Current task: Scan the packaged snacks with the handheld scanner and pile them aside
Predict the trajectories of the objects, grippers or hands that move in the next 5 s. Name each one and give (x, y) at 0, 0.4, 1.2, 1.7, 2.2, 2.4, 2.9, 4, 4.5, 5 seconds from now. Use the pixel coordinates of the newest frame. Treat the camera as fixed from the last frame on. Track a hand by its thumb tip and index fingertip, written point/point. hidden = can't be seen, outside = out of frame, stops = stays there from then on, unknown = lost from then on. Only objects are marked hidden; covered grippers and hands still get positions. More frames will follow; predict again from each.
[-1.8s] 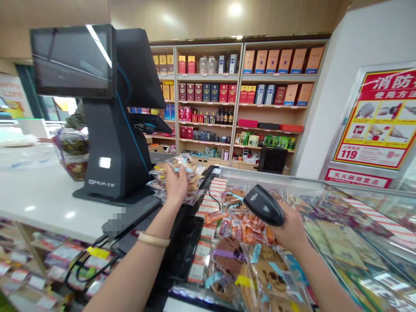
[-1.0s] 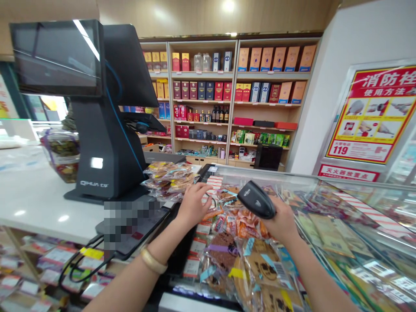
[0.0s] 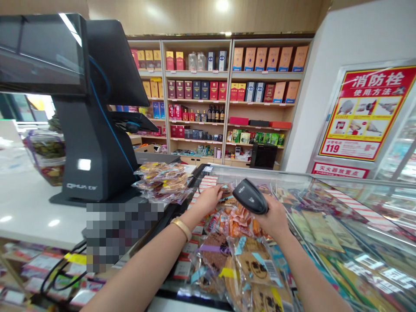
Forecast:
black handheld barcode scanner: (250, 197) (248, 197) (241, 205) (235, 210) (240, 206) (242, 205) (246, 202) (249, 197) (247, 199) (238, 208)
blue-striped snack packet: (225, 192) (209, 182) (202, 186) (204, 187) (181, 202) (143, 207) (127, 207) (130, 202) stops
blue-striped snack packet: hidden hidden hidden hidden hidden hidden hidden (231, 206) (209, 183) (214, 194)
left hand: (221, 193)/(222, 192) (210, 188)/(210, 184) (204, 198)/(200, 187) (201, 191)/(199, 192) (179, 199)/(177, 190) (137, 201)/(139, 197) (117, 202)/(119, 203) (231, 208)/(237, 201) (207, 184)/(207, 183) (212, 203)/(213, 195)
right hand: (252, 207)/(251, 200) (252, 208)/(250, 204) (245, 215)/(241, 206) (241, 220)/(234, 210) (243, 216)/(238, 205) (245, 215)/(240, 205) (250, 212)/(246, 204) (251, 207)/(250, 201) (251, 209)/(248, 204) (240, 217)/(239, 207)

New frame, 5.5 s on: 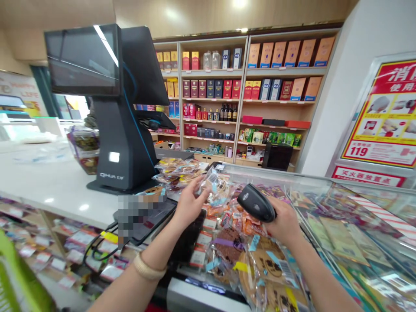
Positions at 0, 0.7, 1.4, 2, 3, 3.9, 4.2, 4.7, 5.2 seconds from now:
black handheld barcode scanner: (257, 204) (261, 201) (263, 198) (262, 198) (252, 205) (259, 200) (258, 198) (260, 197) (257, 202)
blue-striped snack packet: (217, 187) (153, 187) (152, 188) (152, 188) (152, 188) hidden hidden hidden hidden
purple-striped snack packet: hidden (232, 192) (233, 191) (233, 187) (223, 185) (174, 189) (152, 190) stops
blue-striped tan snack packet: (270, 261) (270, 261) (270, 261) (270, 261) (270, 261) (270, 261) (270, 261) (268, 260) (216, 209)
left hand: (208, 190)/(206, 179) (143, 187)/(143, 185) (221, 197)/(233, 192) (222, 183)/(224, 183) (209, 176)/(206, 178) unknown
right hand: (259, 211)/(256, 204) (264, 210)/(262, 200) (267, 207)/(265, 199) (266, 208)/(263, 201) (260, 215)/(253, 204) (266, 211)/(259, 200) (265, 208)/(260, 200) (265, 207)/(262, 200) (260, 213)/(256, 205)

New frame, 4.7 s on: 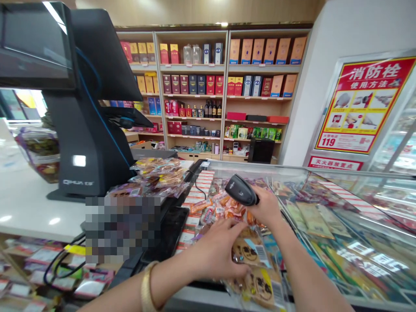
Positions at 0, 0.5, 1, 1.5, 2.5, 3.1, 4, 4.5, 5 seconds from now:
black handheld barcode scanner: (242, 191) (238, 195) (225, 214) (229, 207) (234, 199) (236, 197) (222, 220) (226, 213) (231, 207)
blue-striped tan snack packet: (247, 249) (197, 206) (188, 203) (135, 183) (124, 191) (124, 191) (124, 191) hidden hidden
yellow-striped tan snack packet: (259, 285) (259, 285) (259, 285) (259, 285) (259, 285) (262, 275) (185, 211) (134, 182) (128, 185)
left hand: (247, 279)/(252, 228) (194, 222)/(201, 192) (181, 215)/(190, 187) (143, 194)/(131, 175) (201, 267)/(213, 226) (261, 309)/(265, 251) (180, 222)/(190, 193) (142, 195)/(131, 171) unknown
right hand: (246, 200)/(243, 193) (240, 206)/(237, 198) (233, 221)/(228, 216) (233, 216)/(229, 208) (240, 209)/(233, 199) (241, 207)/(237, 196) (232, 226)/(227, 224) (232, 221)/(225, 213) (233, 217)/(229, 207)

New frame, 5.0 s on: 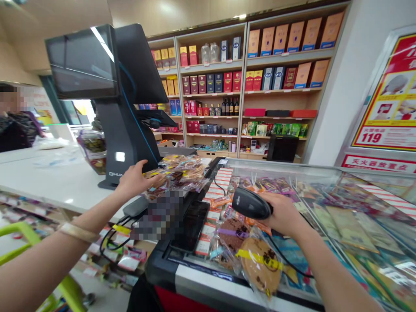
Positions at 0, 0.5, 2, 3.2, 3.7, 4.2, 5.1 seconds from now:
black handheld barcode scanner: (252, 204) (255, 196) (245, 213) (251, 205) (252, 202) (252, 200) (246, 212)
yellow-striped tan snack packet: (259, 261) (263, 261) (205, 198) hidden (152, 177) stops
purple-striped dark snack packet: (233, 233) (233, 233) (233, 233) (233, 233) (233, 233) (236, 239) (205, 205)
right hand: (253, 214)/(250, 203) (261, 206)/(255, 196) (251, 221)/(249, 218) (251, 215)/(248, 205) (253, 211)/(251, 202) (256, 210)/(250, 199) (252, 218)/(247, 215)

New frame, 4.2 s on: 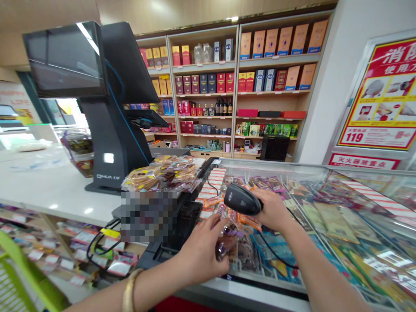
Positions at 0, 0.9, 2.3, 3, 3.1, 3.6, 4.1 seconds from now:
black handheld barcode scanner: (243, 199) (237, 211) (243, 204) (243, 202) (243, 202) (244, 199) (241, 205)
purple-striped dark snack packet: (226, 237) (196, 206) (142, 171) stops
blue-striped brown snack packet: (219, 248) (219, 248) (219, 248) (223, 245) (223, 246) (212, 223) (199, 208)
left hand: (224, 258)/(232, 221) (196, 202)/(198, 201) (133, 162)/(125, 156) (217, 280)/(229, 228) (215, 278)/(229, 230) (205, 233)/(213, 223) (200, 209)/(199, 208)
right hand: (247, 209)/(241, 198) (243, 217)/(238, 213) (244, 212)/(240, 204) (245, 212)/(241, 201) (246, 211)/(240, 202) (249, 209)/(243, 200) (241, 214)/(237, 204)

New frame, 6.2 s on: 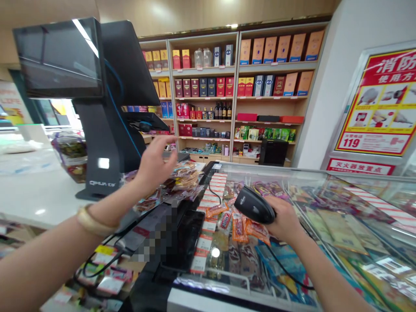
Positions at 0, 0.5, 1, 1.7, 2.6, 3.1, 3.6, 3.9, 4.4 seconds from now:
black handheld barcode scanner: (255, 205) (255, 206) (253, 207) (248, 210) (252, 206) (251, 207) (251, 208) (248, 211) (251, 209)
small orange snack packet: (216, 211) (219, 209) (216, 200) (214, 197) (204, 202) (199, 205) hidden hidden hidden
small red snack packet: (225, 220) (225, 220) (225, 220) (225, 220) (225, 220) (226, 218) (215, 200) (215, 200) (202, 194)
left hand: (177, 154)/(180, 144) (219, 208)/(218, 206) (215, 205)/(219, 199) (216, 202)/(216, 194) (211, 205)/(212, 208) (224, 225)/(228, 212) (211, 205)/(218, 199) (211, 205)/(218, 200) (203, 200)/(204, 201)
right hand: (258, 213)/(254, 207) (256, 213)/(255, 208) (256, 214)/(252, 206) (253, 219)/(250, 211) (257, 214)/(253, 205) (258, 216)/(252, 205) (258, 217)/(252, 208) (253, 220)/(250, 213) (257, 217)/(252, 210)

